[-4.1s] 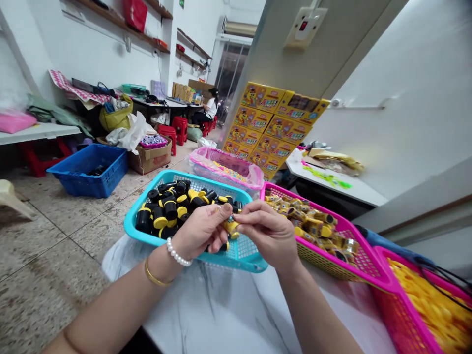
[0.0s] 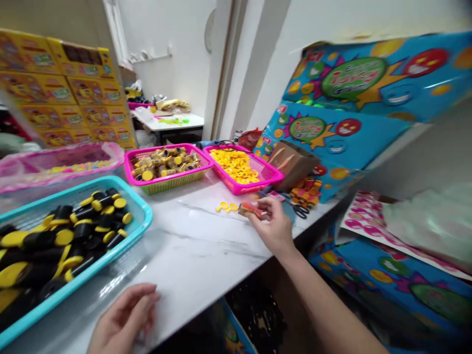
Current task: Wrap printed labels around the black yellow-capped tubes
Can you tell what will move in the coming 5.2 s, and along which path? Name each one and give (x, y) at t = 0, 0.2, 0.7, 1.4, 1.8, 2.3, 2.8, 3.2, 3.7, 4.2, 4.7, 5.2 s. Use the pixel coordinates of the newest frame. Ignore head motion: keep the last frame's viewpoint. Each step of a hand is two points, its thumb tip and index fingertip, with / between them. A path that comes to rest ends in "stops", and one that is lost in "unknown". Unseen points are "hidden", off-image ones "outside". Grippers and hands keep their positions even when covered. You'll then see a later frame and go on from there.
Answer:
thick stack of printed labels: (250, 210) (187, 262) outside (98, 337) (105, 331) (107, 330) (101, 337) (100, 338) (98, 338) (100, 336) (97, 338) (94, 351)
left hand: (155, 291)/(155, 286) (151, 302)/(149, 287) outside/(57, 345) (100, 352)/(91, 353) (108, 342)/(104, 339) (113, 335)/(116, 332) (104, 343)/(109, 336) (105, 344)/(104, 337) (104, 347)/(101, 337) (111, 344)/(103, 338) (112, 340)/(100, 333) (113, 348)/(108, 347)
right hand: (245, 212)/(253, 205) (191, 266)/(197, 255) outside/(75, 353) (125, 334)/(102, 313) (125, 337)/(113, 319) (127, 324)/(108, 303) (116, 325)/(100, 314) (119, 322)/(98, 326) (120, 322)/(102, 322) (117, 323)/(105, 322) (117, 322)/(106, 321) (115, 332)/(103, 321)

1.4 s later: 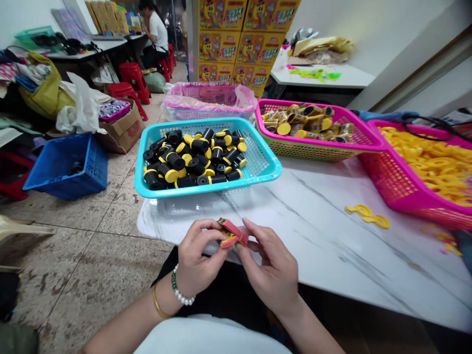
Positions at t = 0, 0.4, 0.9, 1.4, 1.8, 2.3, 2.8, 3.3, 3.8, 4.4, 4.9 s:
thick stack of printed labels: (233, 233) (233, 232) (237, 233) (231, 234) (231, 234) (231, 233) (231, 233) (231, 233) (230, 240) (232, 238) (264, 233)
left hand: (228, 242)/(227, 239) (229, 240)/(232, 237) (232, 239)/(237, 239) (225, 238)/(231, 237) (225, 239)/(230, 235) (224, 240)/(230, 234) (228, 242)/(230, 235) (230, 241)/(230, 231) (231, 246)/(231, 244) (230, 238)/(236, 236) (222, 224)/(216, 218)
right hand: (242, 245)/(243, 221) (240, 247)/(238, 229) (246, 240)/(241, 216) (237, 235)/(226, 219) (238, 234)/(226, 225) (237, 235)/(227, 225) (236, 234)/(227, 226) (235, 233)/(226, 226) (236, 238)/(226, 225) (236, 245)/(225, 225) (269, 229)/(269, 233)

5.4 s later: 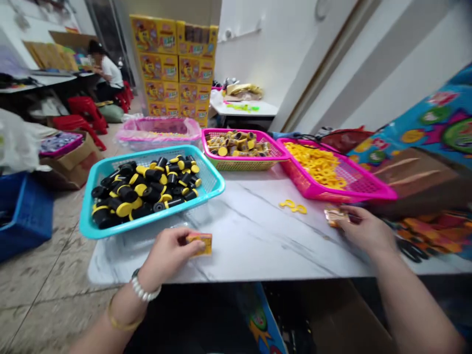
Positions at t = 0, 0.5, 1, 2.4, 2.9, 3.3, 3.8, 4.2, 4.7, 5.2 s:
thick stack of printed labels: (278, 236) (339, 225) stops
thin stack of printed labels: (199, 243) (230, 226) (223, 232) (229, 233) (217, 244) (220, 250) (222, 245) (226, 233) (218, 234) (227, 232)
left hand: (205, 243)/(204, 242) (238, 221)/(226, 220) (221, 225)/(220, 221) (196, 261)/(198, 254) (217, 242)/(216, 246) (222, 240)/(218, 243) (223, 250)/(221, 254) (212, 242)/(208, 232) (217, 227)/(210, 233) (200, 247)/(196, 244)

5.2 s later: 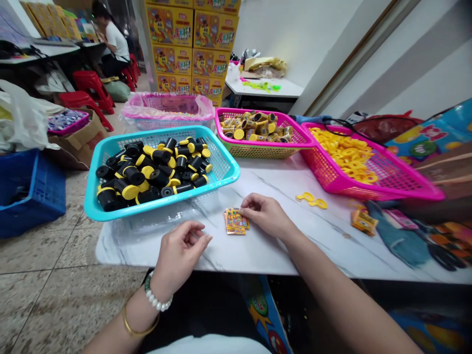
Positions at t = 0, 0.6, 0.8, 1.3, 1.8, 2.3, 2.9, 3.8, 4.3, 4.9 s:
thin stack of printed labels: (236, 221) (220, 231) stops
printed yellow label sleeve: hidden (205, 238) (194, 244) (171, 258) (167, 247) (158, 253) (158, 225) (164, 234) (165, 234) (167, 228)
black yellow-capped tube: hidden hidden hidden hidden hidden (127, 167) (179, 211) (181, 234) (181, 231) (193, 217)
left hand: (208, 236)/(204, 231) (200, 233)/(200, 237) (176, 242)/(178, 246) (154, 257)/(161, 262) (161, 259)/(163, 255) (148, 250)/(158, 251) (151, 225)/(154, 228) (156, 231)/(155, 235) (155, 230)/(161, 231) (159, 226)/(160, 228)
right hand: (238, 210)/(243, 209) (202, 236)/(206, 235) (190, 236)/(200, 254) (172, 248)/(184, 270) (167, 253)/(176, 270) (121, 176)/(133, 172) (171, 220)/(182, 197) (182, 239)/(181, 232) (180, 235)/(185, 223) (186, 226)/(189, 212)

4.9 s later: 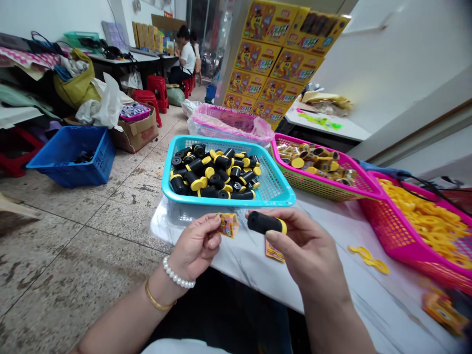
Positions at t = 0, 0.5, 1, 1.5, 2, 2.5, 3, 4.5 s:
printed yellow label sleeve: (229, 225) (231, 230) (235, 222) (229, 239) (234, 237) (240, 230) (245, 229) hidden
black yellow-capped tube: (266, 224) (250, 235) (257, 229) (237, 240) (238, 240) (244, 232) (247, 232) hidden
left hand: (226, 221)/(218, 223) (230, 222)/(224, 226) (221, 226)/(215, 217) (249, 248)/(244, 231) (243, 243)/(237, 234) (249, 236)/(241, 225) (251, 223)/(243, 231) (240, 239)/(239, 247)
right hand: (258, 230)/(261, 219) (245, 240)/(253, 234) (250, 235)/(257, 223) (253, 247)/(247, 229) (254, 253)/(249, 238) (250, 242)/(252, 228) (249, 242)/(251, 226) (223, 164)/(220, 156)

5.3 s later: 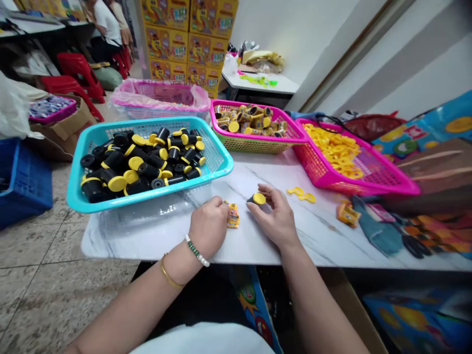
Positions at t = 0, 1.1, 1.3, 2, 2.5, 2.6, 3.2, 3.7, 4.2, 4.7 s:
black yellow-capped tube: (257, 200) (251, 205) (251, 205) (251, 205) (257, 201) (259, 203) (214, 222) (208, 228) (204, 230) (207, 225)
printed yellow label sleeve: hidden (207, 233) (205, 230) (194, 229) (191, 233) (191, 231) (196, 227) stops
left hand: (225, 213)/(227, 219) (186, 233)/(190, 237) (194, 236)/(197, 235) (191, 237)/(191, 232) (189, 227)/(186, 234) (190, 225)/(185, 233) (194, 221)/(188, 228) (193, 221)/(188, 228) (192, 220)/(189, 225) (192, 224)/(192, 227)
right hand: (253, 203)/(259, 190) (213, 227)/(213, 246) (211, 228)/(210, 245) (200, 230)/(200, 246) (255, 200)/(256, 190) (258, 202)/(259, 193) (221, 221)/(217, 212) (213, 228)/(216, 221) (208, 225)/(210, 224) (210, 225)/(216, 218)

